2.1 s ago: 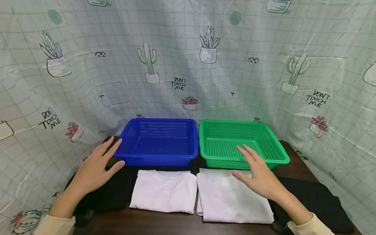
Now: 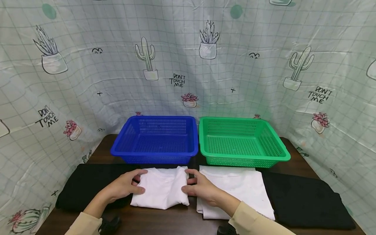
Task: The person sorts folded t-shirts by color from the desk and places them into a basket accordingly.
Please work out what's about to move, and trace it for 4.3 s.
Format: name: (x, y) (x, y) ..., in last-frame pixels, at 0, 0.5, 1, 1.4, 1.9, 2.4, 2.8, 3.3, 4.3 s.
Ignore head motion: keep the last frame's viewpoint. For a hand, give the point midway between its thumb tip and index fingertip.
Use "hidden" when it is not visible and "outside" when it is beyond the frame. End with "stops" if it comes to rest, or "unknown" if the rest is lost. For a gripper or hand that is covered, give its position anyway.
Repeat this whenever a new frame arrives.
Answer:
small folded white t-shirt: (161, 188) (161, 188) (162, 188) (159, 182) (157, 137) (157, 134) (157, 138) (158, 142) (159, 144)
left hand: (149, 180) (150, 181) (149, 180) (144, 173) (140, 129) (144, 128) (147, 133) (148, 138) (149, 136)
right hand: (184, 178) (181, 177) (181, 179) (181, 174) (182, 132) (176, 129) (175, 135) (174, 141) (177, 135)

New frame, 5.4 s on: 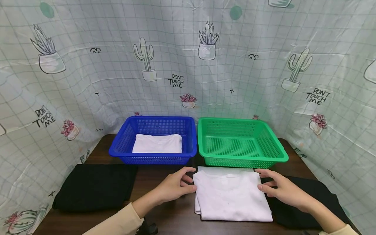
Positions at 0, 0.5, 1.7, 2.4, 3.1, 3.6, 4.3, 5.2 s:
large folded white t-shirt: (231, 194) (231, 194) (225, 195) (184, 158) (157, 135) (156, 141) stops
left hand: (198, 177) (203, 182) (206, 185) (165, 145) (143, 125) (144, 133) (146, 141) (138, 130)
right hand: (257, 177) (255, 181) (243, 183) (211, 147) (177, 128) (173, 134) (171, 142) (170, 135)

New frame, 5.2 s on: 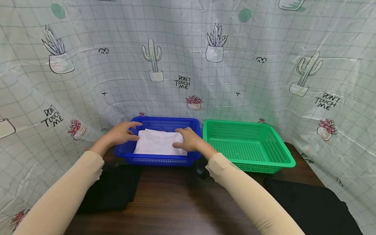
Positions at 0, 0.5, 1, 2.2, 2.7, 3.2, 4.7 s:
folded black t-shirt: (109, 189) (109, 189) (109, 189) (106, 192) (108, 191) (116, 192) (244, 140)
left hand: (144, 131) (109, 137) (91, 163) (98, 175) (101, 178) (108, 176) (225, 127)
right hand: (176, 137) (162, 150) (146, 175) (134, 180) (135, 178) (142, 180) (258, 134)

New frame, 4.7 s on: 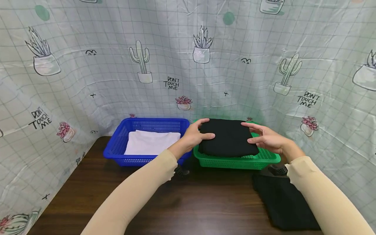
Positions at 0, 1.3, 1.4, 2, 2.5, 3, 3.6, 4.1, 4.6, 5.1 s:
folded black t-shirt: (228, 138) (231, 147) (231, 147) (228, 147) stops
folded black t-shirt: (288, 202) (288, 202) (288, 202) (288, 202) (288, 202) (288, 202) (288, 202) (292, 201) (284, 198) (273, 193)
left hand: (213, 126) (218, 143) (219, 142) (232, 137) (251, 155) (261, 182) (266, 191) (267, 192) (267, 194) (264, 189)
right hand: (245, 132) (245, 146) (245, 146) (262, 135) (293, 152) (310, 178) (313, 188) (310, 191) (300, 189) (295, 183)

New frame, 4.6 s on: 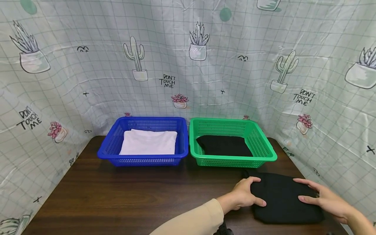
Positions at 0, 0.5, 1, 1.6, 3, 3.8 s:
folded black t-shirt: (285, 198) (274, 194) (261, 179) (245, 138) (226, 141) (225, 143)
left hand: (263, 191) (261, 187) (257, 169) (229, 132) (216, 138) (215, 140)
right hand: (296, 186) (291, 180) (292, 160) (264, 128) (243, 134) (239, 141)

